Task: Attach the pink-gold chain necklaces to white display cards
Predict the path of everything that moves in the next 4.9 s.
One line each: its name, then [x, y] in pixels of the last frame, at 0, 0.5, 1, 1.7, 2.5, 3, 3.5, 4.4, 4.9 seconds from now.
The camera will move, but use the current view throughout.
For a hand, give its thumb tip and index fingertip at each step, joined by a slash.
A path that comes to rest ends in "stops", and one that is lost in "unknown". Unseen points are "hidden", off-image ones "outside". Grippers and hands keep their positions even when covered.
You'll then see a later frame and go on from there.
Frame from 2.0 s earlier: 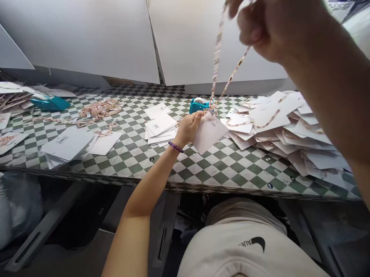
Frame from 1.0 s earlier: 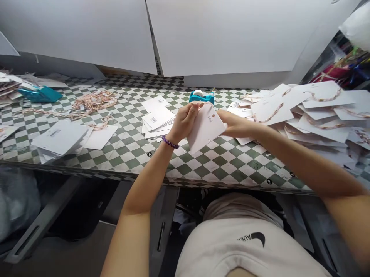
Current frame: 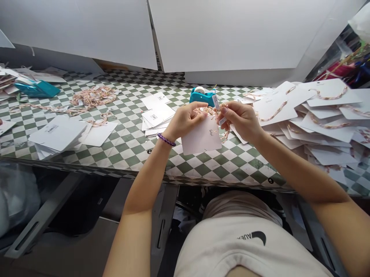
white display card: [202, 135] [205, 133] [193, 121] [209, 125] [230, 127] [243, 134] [244, 136] [239, 133] [241, 136]
pink-gold chain necklace: [212, 112] [214, 108] [241, 116] [261, 117] [246, 118] [270, 125] [246, 119] [240, 114] [238, 117]
left hand: [210, 111]/[210, 112] [206, 105]/[204, 111] [187, 98]/[185, 95] [208, 123]/[205, 122] [215, 123]/[218, 116] [226, 128]/[230, 121] [231, 128]/[233, 122] [226, 131]/[232, 124] [232, 135]/[236, 125]
right hand: [222, 107]/[219, 116] [218, 110]/[215, 117] [267, 83]/[259, 86] [285, 104]/[262, 90] [288, 99]/[246, 87] [260, 80]/[234, 84] [243, 83]/[229, 80] [248, 66]/[236, 65] [243, 74]/[233, 76]

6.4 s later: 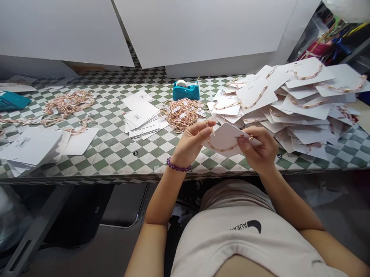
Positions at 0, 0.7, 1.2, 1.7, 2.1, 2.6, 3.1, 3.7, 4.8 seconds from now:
white display card: [230, 140] [223, 144] [219, 141] [220, 146] [231, 141] [214, 128] [214, 127] [213, 128] [231, 124]
pink-gold chain necklace: [223, 146] [217, 149] [214, 149] [215, 152] [227, 156] [221, 140] [217, 141] [217, 141] [227, 134]
left hand: [212, 128]/[213, 124] [212, 125]/[208, 133] [208, 121]/[201, 134] [212, 124]/[208, 137] [224, 137]/[222, 139] [204, 124]/[208, 120] [199, 123]/[205, 119] [198, 124]/[204, 116] [217, 140]/[225, 125]
right hand: [238, 138]/[239, 135] [230, 148]/[233, 145] [224, 147]/[225, 143] [227, 151]/[228, 149] [237, 133]/[239, 134] [243, 136]/[243, 134] [234, 127]/[233, 124] [231, 125]/[230, 123] [213, 150]/[237, 99]

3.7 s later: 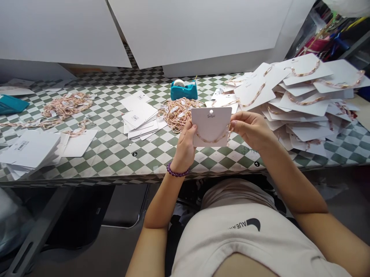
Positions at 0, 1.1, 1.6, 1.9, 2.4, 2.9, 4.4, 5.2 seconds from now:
white display card: [211, 127] [228, 123] [271, 108] [259, 126] [248, 144] [207, 152] [209, 160] [209, 163]
pink-gold chain necklace: [215, 140] [225, 133] [246, 147] [258, 134] [244, 144] [210, 149] [207, 160] [208, 161]
left hand: [196, 123]/[202, 115] [214, 139]/[223, 124] [215, 132]/[211, 118] [206, 132]/[207, 127] [249, 129]/[250, 133] [207, 138]/[207, 140] [211, 169]/[206, 154] [211, 167]/[207, 158]
right hand: [229, 123]/[228, 122] [212, 149]/[234, 97] [265, 153]/[303, 55] unknown

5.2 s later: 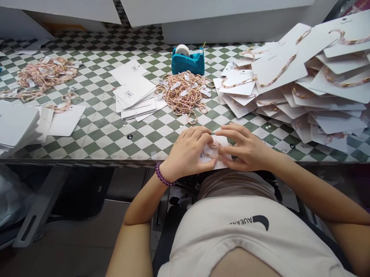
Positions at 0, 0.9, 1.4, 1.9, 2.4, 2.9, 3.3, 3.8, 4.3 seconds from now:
left hand: [215, 157]/[211, 146] [217, 159]/[210, 145] [216, 159]/[214, 148] [214, 156]/[206, 153] [211, 155]/[206, 152] [210, 153]/[208, 150] [214, 153]/[208, 149] [210, 148]/[208, 150] [211, 146]/[210, 142]
right hand: [223, 158]/[219, 152] [224, 154]/[219, 151] [221, 154]/[217, 151] [221, 155]/[218, 153] [221, 155]/[214, 153] [221, 154]/[219, 153] [219, 151]/[216, 148] [222, 150]/[215, 148] [219, 148]/[213, 145]

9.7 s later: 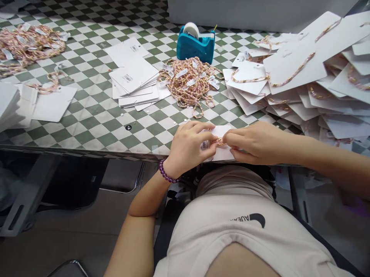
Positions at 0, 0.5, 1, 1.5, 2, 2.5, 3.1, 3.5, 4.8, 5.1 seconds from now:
left hand: [213, 142]/[215, 142] [213, 142]/[212, 144] [213, 142]/[214, 140] [213, 142]/[213, 143] [213, 141]/[211, 143] [213, 142]/[213, 144] [199, 142]/[203, 138] [200, 144]/[197, 148] [214, 142]/[212, 144] [214, 142]/[212, 144]
right hand: [232, 148]/[229, 148] [229, 149]/[230, 148] [225, 144]/[229, 144] [230, 145]/[234, 145] [221, 147]/[228, 153] [221, 144]/[225, 146] [224, 146]/[226, 150] [224, 146]/[225, 149] [221, 141]/[217, 141] [222, 142]/[218, 142]

